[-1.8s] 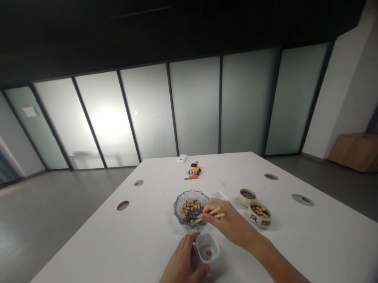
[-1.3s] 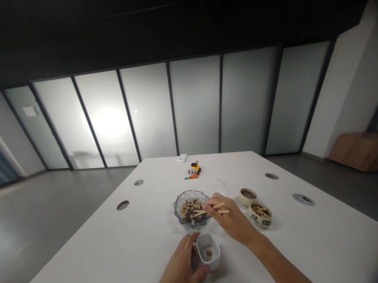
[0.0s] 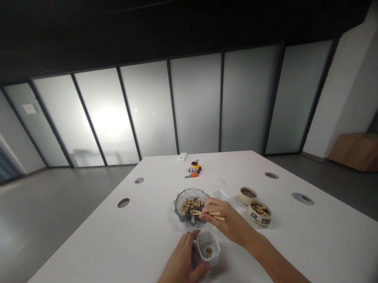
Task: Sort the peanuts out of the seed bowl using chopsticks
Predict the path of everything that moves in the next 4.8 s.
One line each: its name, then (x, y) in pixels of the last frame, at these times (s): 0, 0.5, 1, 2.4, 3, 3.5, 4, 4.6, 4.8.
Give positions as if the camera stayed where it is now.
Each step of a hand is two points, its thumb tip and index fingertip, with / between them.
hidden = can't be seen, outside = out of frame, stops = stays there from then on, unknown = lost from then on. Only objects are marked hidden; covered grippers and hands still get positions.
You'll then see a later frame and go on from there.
pair of wooden chopsticks: (209, 215) (232, 211) (213, 205) (216, 202) (212, 206) (220, 198) (227, 198) (212, 205) (213, 205)
right hand: (199, 212)/(202, 223) (226, 197)/(229, 207) (204, 200)/(205, 209) (210, 197)/(210, 205) (205, 203)/(206, 211) (214, 194)/(214, 203) (220, 193)/(220, 203) (205, 200)/(205, 210) (204, 202)/(203, 210)

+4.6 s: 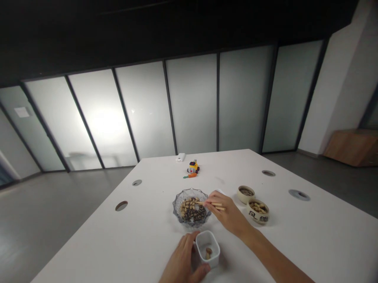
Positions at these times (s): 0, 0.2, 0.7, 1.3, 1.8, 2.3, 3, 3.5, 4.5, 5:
pair of wooden chopsticks: (210, 204) (211, 205) (210, 207) (227, 196) (225, 195) (214, 198) (216, 199) (223, 190) (212, 203) (211, 202)
right hand: (203, 200)/(204, 210) (202, 202)/(202, 210) (201, 203)/(201, 212) (223, 189)/(223, 199) (220, 187)/(218, 196) (211, 190)/(211, 196) (211, 191)/(210, 197) (221, 181)/(219, 187) (205, 197)/(207, 206) (206, 196)/(206, 206)

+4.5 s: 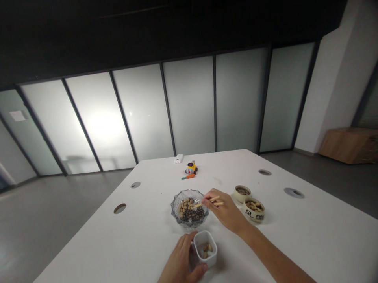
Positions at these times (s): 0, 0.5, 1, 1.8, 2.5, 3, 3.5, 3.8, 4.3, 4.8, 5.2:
pair of wooden chopsticks: (209, 203) (208, 203) (206, 204) (220, 204) (208, 202) (207, 204) (222, 195) (226, 213) (205, 205) (204, 207) (219, 196)
right hand: (202, 197)/(204, 206) (203, 197)/(203, 206) (201, 198)/(201, 209) (214, 191)/(217, 202) (202, 198)/(202, 208) (201, 198)/(202, 210) (218, 185)/(219, 195) (221, 198)/(224, 208) (200, 199)/(199, 208) (199, 202)/(198, 212) (216, 187)/(215, 197)

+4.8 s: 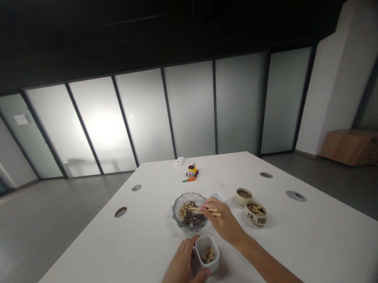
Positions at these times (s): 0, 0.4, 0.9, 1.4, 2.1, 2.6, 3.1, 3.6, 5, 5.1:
pair of wooden chopsticks: (206, 211) (221, 199) (215, 199) (210, 207) (211, 206) (211, 207) (212, 206) (211, 206) (221, 195) (216, 198)
right hand: (201, 206)/(199, 216) (217, 190)/(217, 200) (212, 192)/(212, 203) (204, 204)/(204, 213) (205, 202)/(207, 209) (205, 205)/(206, 212) (206, 202)/(206, 211) (205, 203)/(205, 211) (217, 187)/(217, 197) (212, 191)/(213, 200)

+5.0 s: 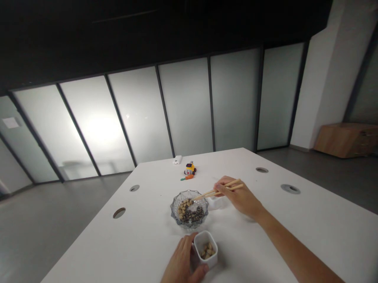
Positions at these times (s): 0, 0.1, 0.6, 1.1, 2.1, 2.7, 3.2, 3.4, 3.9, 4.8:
pair of wooden chopsticks: (218, 191) (213, 195) (206, 204) (210, 195) (205, 204) (204, 204) (204, 206) (207, 199) (229, 213) (206, 204)
right hand: (213, 184)/(214, 194) (209, 188)/(210, 197) (200, 202)/(201, 210) (207, 191)/(207, 199) (200, 201)/(200, 208) (199, 204)/(199, 211) (199, 206)/(198, 212) (204, 197)/(203, 203) (228, 201)/(230, 206) (203, 203)/(203, 212)

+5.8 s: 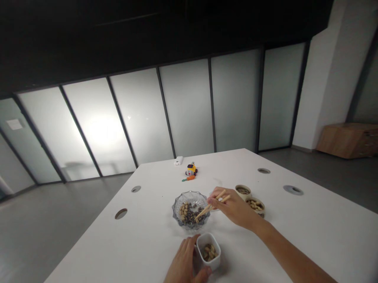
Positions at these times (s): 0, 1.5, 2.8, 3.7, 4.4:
pair of wooden chopsticks: (213, 205) (201, 214) (204, 208) (204, 206) (202, 212)
right hand: (205, 197)/(209, 208) (196, 209)/(196, 218) (200, 201)/(201, 211) (201, 201)/(201, 211) (198, 206)/(199, 215)

